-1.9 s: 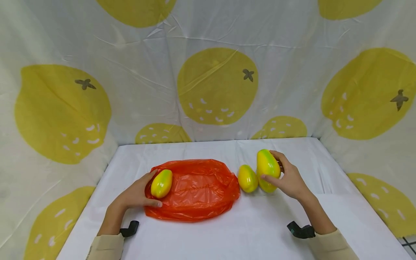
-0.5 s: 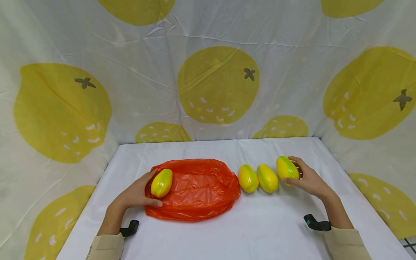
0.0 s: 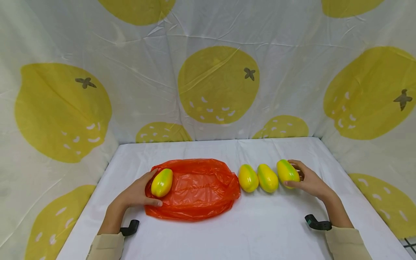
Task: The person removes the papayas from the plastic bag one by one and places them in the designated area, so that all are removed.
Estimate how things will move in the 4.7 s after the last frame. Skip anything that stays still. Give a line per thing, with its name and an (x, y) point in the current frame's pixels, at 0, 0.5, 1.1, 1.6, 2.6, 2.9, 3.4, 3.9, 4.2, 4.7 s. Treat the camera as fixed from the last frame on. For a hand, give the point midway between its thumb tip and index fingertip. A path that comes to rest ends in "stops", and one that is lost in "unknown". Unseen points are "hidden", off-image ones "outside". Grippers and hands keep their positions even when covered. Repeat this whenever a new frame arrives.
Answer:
right hand: (282, 172) (281, 174) (281, 176) (281, 175) (281, 160) (275, 159) (264, 158) (255, 159) (249, 160) (236, 162)

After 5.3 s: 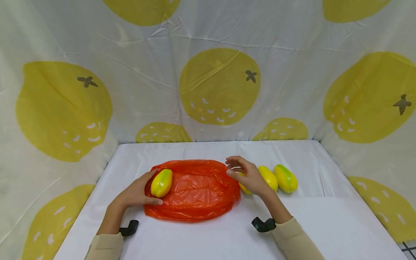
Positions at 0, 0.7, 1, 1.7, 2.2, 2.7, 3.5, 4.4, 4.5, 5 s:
right hand: (222, 167) (208, 171) (201, 172) (187, 174) (179, 176) (171, 176) (161, 180) (155, 181) (155, 182) (159, 182)

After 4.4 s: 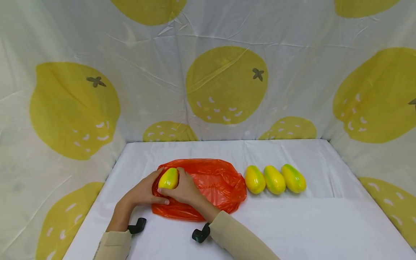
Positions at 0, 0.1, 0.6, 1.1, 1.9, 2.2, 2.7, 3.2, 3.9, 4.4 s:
yellow papaya with green tip: (168, 180) (168, 180) (172, 180) (177, 180) (186, 179) (190, 178) (195, 177) (203, 175) (214, 172) (225, 168)
right hand: (162, 180) (162, 180) (165, 181) (171, 179) (179, 178) (184, 177) (189, 176) (197, 174) (209, 172) (221, 168)

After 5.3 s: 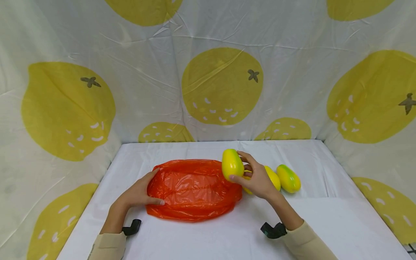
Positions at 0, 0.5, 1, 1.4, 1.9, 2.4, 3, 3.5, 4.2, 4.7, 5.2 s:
yellow papaya with green tip: (233, 165) (239, 165) (247, 163) (254, 162) (265, 161) (278, 161) (294, 163) (304, 166) (308, 173) (306, 179) (306, 179)
right hand: (229, 165) (235, 165) (243, 163) (251, 162) (261, 160) (275, 161) (292, 161) (303, 164) (306, 171) (304, 178) (304, 176)

